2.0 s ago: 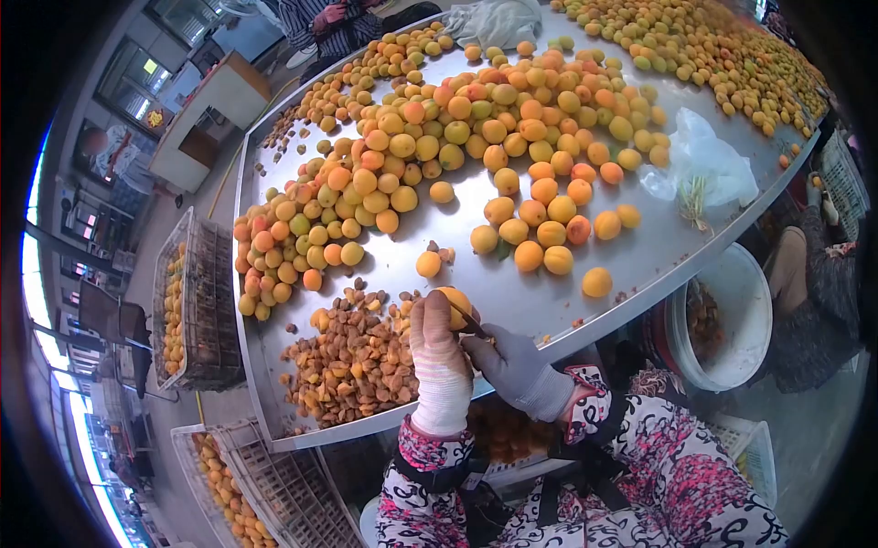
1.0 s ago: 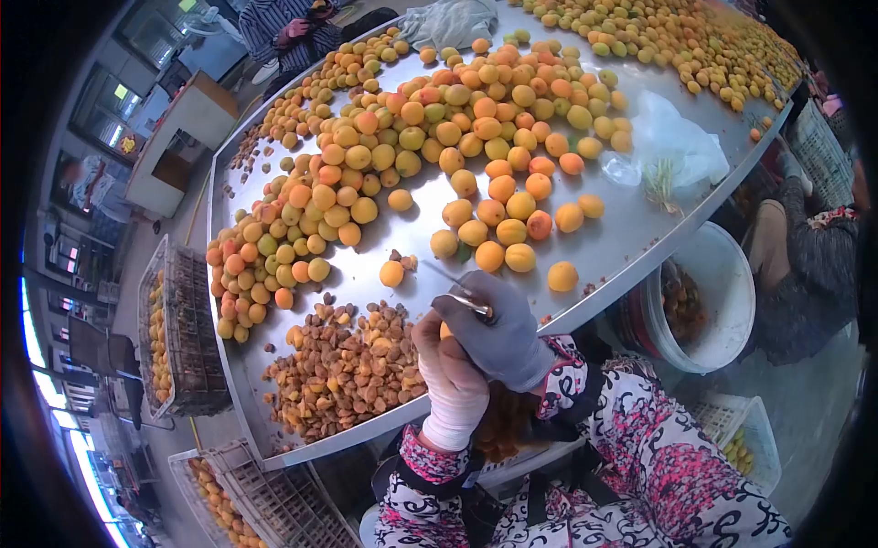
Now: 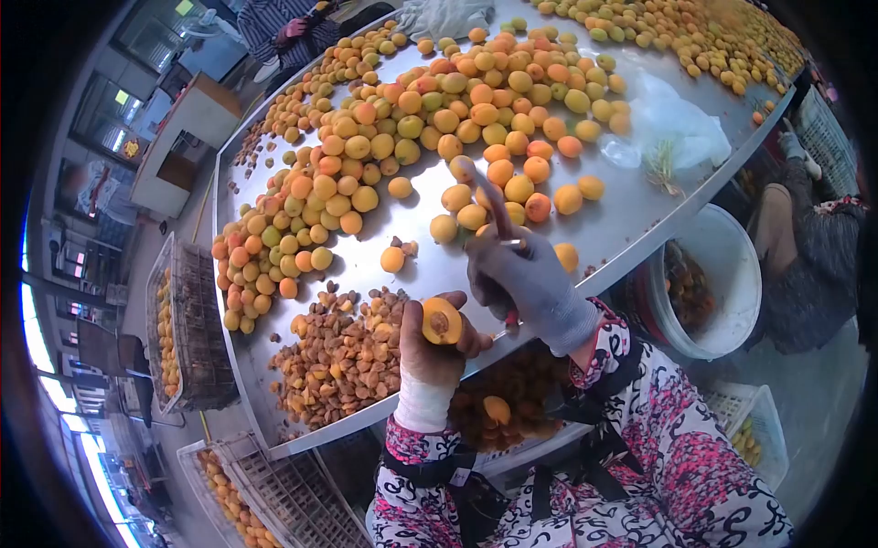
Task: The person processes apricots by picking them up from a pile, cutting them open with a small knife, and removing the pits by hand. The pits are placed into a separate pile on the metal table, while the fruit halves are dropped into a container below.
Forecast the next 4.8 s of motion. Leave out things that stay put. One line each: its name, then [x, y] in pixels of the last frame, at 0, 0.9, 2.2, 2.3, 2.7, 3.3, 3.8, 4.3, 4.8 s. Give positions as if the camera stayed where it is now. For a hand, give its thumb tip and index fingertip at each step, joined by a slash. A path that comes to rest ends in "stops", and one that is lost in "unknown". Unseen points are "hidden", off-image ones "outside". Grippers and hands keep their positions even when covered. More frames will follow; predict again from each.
small curved knife with red handle: [506, 236] [508, 255] [515, 188] [514, 193] [518, 185] [483, 196] [399, 323] [410, 311] [417, 273]
yellow-orange apricot: [440, 322] [470, 324] [455, 324] [461, 313] [457, 312] [456, 326] hidden hidden hidden
left hand: [399, 304]/[459, 299] [446, 305]/[471, 290] [436, 297]/[469, 293] [439, 292]/[467, 289] [430, 287]/[457, 284] [443, 296]/[466, 308] [419, 293]/[439, 293] [419, 296]/[440, 301] [417, 283]/[448, 291]
right hand: [468, 256]/[465, 267] [456, 246]/[454, 259] [480, 189]/[494, 234] [468, 196]/[479, 239] [483, 173]/[498, 228] [439, 211]/[452, 246] [385, 336]/[387, 319] [379, 339]/[394, 331] [374, 289]/[393, 296]

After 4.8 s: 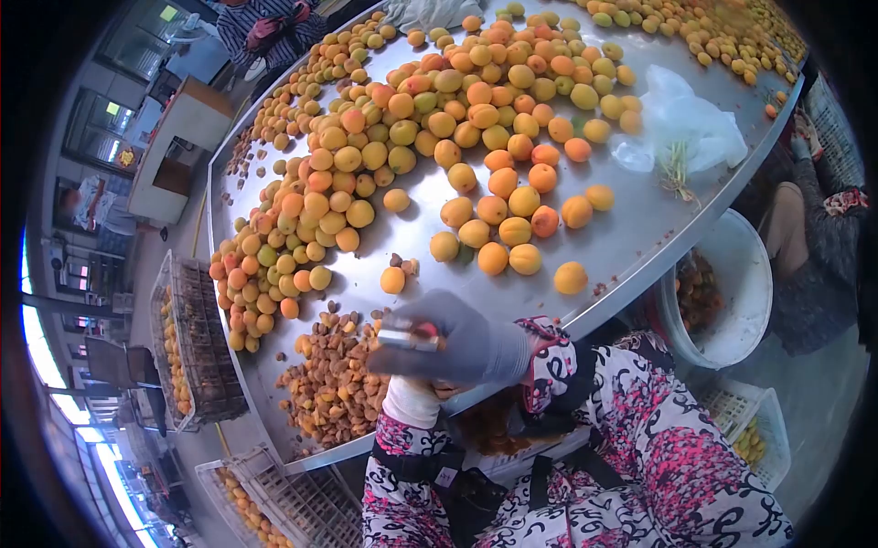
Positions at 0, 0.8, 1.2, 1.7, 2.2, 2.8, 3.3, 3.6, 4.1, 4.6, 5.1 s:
small curved knife with red handle: [414, 337] [421, 340] [440, 280] [508, 205] [492, 269] [485, 277] [426, 366] [434, 327] [497, 224] [429, 309] [433, 318]
yellow-orange apricot: hidden [450, 383] [448, 361] [453, 329] [447, 339] [460, 347] [457, 356] [456, 361] [451, 347] [434, 330] [418, 314]
left hand: [418, 316]/[451, 325] [422, 324]/[454, 323] [426, 322]/[453, 318] [405, 308]/[461, 304] [406, 311]/[459, 313] [431, 315]/[469, 315] [442, 326]/[469, 330] [444, 323]/[471, 328] [423, 315]/[462, 310] [411, 297]/[442, 295] [387, 299]/[419, 280]
right hand: [370, 365]/[391, 359] [382, 370]/[391, 362] [385, 308]/[387, 323] [464, 205]/[482, 254] [422, 277]/[435, 298] [411, 303]/[438, 316] [391, 386]/[424, 364] [392, 336]/[418, 336] [454, 228]/[468, 272] [379, 321]/[408, 319] [424, 332]/[426, 307]

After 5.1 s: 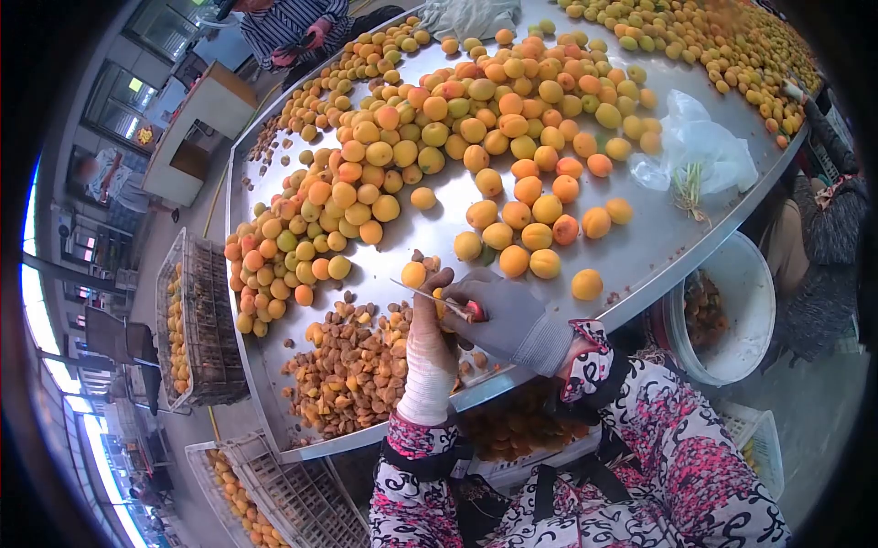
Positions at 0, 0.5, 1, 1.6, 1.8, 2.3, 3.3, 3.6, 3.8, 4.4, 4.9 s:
small curved knife with red handle: [458, 308] [450, 317] [447, 324] [450, 317] [457, 330] [462, 299] [492, 260] [492, 277] [481, 285] [463, 339] [460, 334]
yellow-orange apricot: [443, 304] [445, 312] [442, 314] [422, 323] [416, 326] [399, 333] hidden hidden hidden hidden hidden
small orange apricot: [413, 274] [413, 274] [413, 274] [413, 274] [413, 274] [413, 274] [438, 293] [457, 312] [450, 326] [410, 325] [421, 322]
left hand: [415, 286]/[445, 273] [422, 299]/[450, 294] [430, 308]/[446, 299] [439, 310]/[454, 299] [427, 304]/[438, 295] [372, 312]/[413, 299] [443, 297]/[431, 268] [448, 319]/[448, 289] [436, 322]/[444, 297] [370, 314]/[421, 300] [384, 313]/[428, 299]
right hand: [449, 321]/[451, 298] [442, 333]/[443, 309] [442, 335]/[452, 316] [449, 336]/[457, 317] [447, 345]/[461, 325] [451, 327]/[465, 308] [477, 273]/[484, 286] [465, 294]/[469, 302] [461, 299]/[465, 316] [462, 359]/[472, 346] [457, 353]/[468, 338]

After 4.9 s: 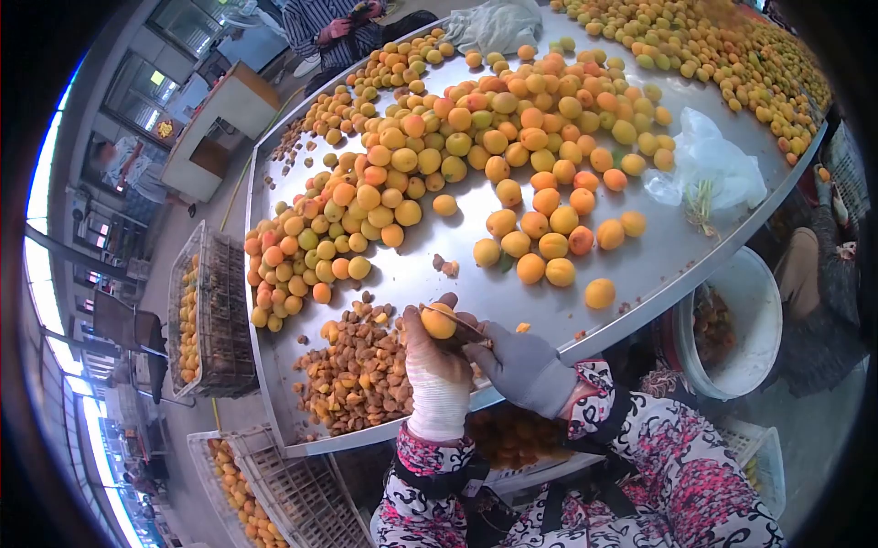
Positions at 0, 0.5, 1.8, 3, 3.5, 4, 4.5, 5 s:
small curved knife with red handle: [476, 334] [474, 328] [471, 329] [503, 301] [510, 300] [507, 307] [513, 297] [568, 252]
small orange apricot: [439, 321] [448, 315] [453, 316] [480, 331] [478, 332] [476, 333] [457, 332] [509, 342]
left hand: [404, 309]/[447, 300] [432, 311]/[461, 295] [436, 312]/[446, 296] [494, 335]/[476, 306] [496, 341]/[487, 314] [462, 321]/[468, 309] [424, 314]/[472, 307] [481, 321]/[514, 321]
right hand: [473, 352]/[484, 339] [470, 346]/[477, 338] [466, 350]/[477, 339] [482, 313]/[483, 330] [488, 315]/[490, 330] [493, 318]/[491, 344] [492, 320]/[497, 334] [528, 247]/[520, 258]

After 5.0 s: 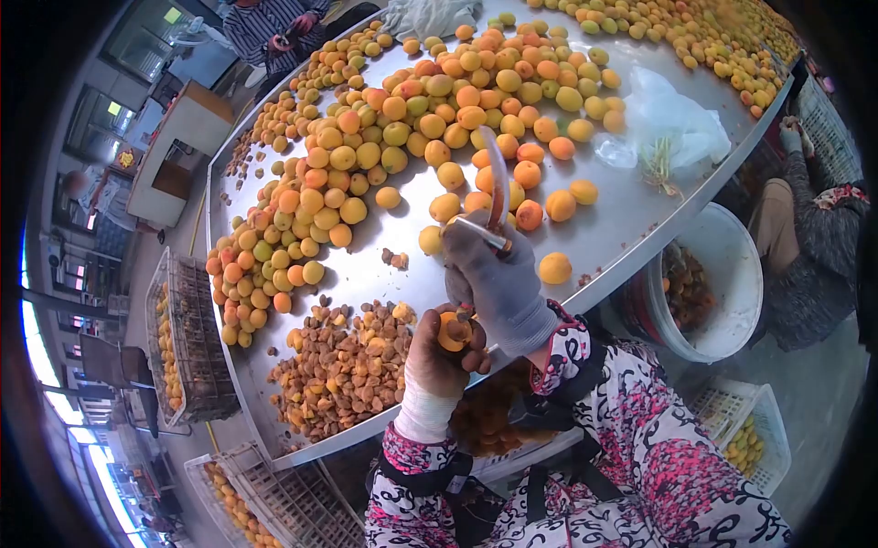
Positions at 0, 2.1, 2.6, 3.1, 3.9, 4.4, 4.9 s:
small curved knife with red handle: [495, 230] [365, 338] [398, 306] [417, 300] [422, 353] [463, 280] [542, 212]
small orange apricot: [454, 332] hidden hidden [376, 357] [748, 431] [575, 455] hidden
left hand: [423, 313]/[461, 309] [455, 333]/[451, 308] [391, 309]/[404, 294] [363, 349]/[377, 326] [754, 423]/[766, 398] [615, 459]/[611, 421] [442, 322]/[434, 296]
right hand: [447, 231]/[444, 243] [366, 358]/[376, 332] [400, 332]/[404, 301] [439, 307]/[437, 295] [454, 314]/[462, 299] [442, 293]/[468, 278] [526, 213]/[519, 238]

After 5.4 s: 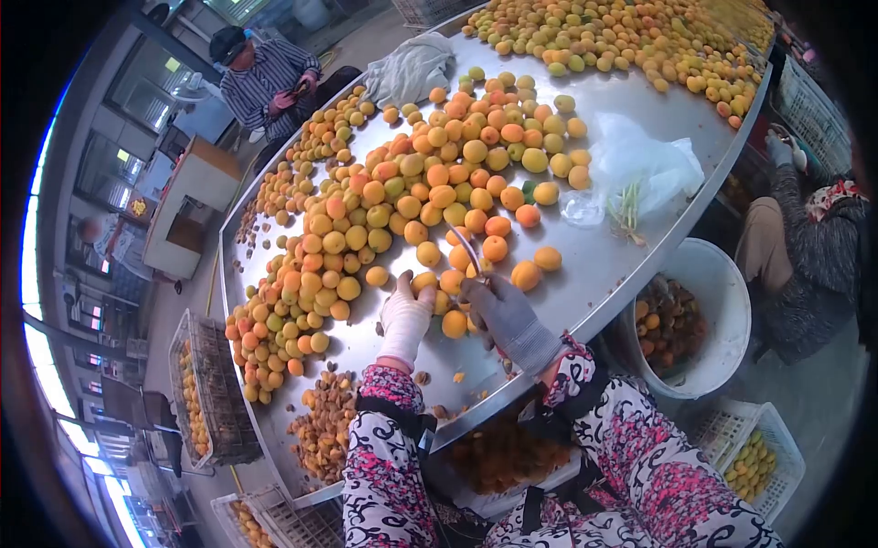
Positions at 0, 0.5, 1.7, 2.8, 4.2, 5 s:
small curved knife with red handle: [480, 275] [443, 322] [401, 394] [405, 406] [407, 401] [395, 403]
yellow apricot: [425, 285] [416, 350] [387, 420] [364, 408] [371, 395] [374, 397]
left hand: [428, 291]/[408, 276] [427, 359]/[405, 328] [379, 420]/[396, 403] [345, 417]/[370, 381] [356, 401]/[372, 379] [347, 391]/[374, 377]
right hand: [465, 283]/[464, 296] [426, 331]/[436, 340] [399, 407]/[404, 392] [407, 421]/[415, 410] [404, 418]/[412, 399] [393, 421]/[403, 409]

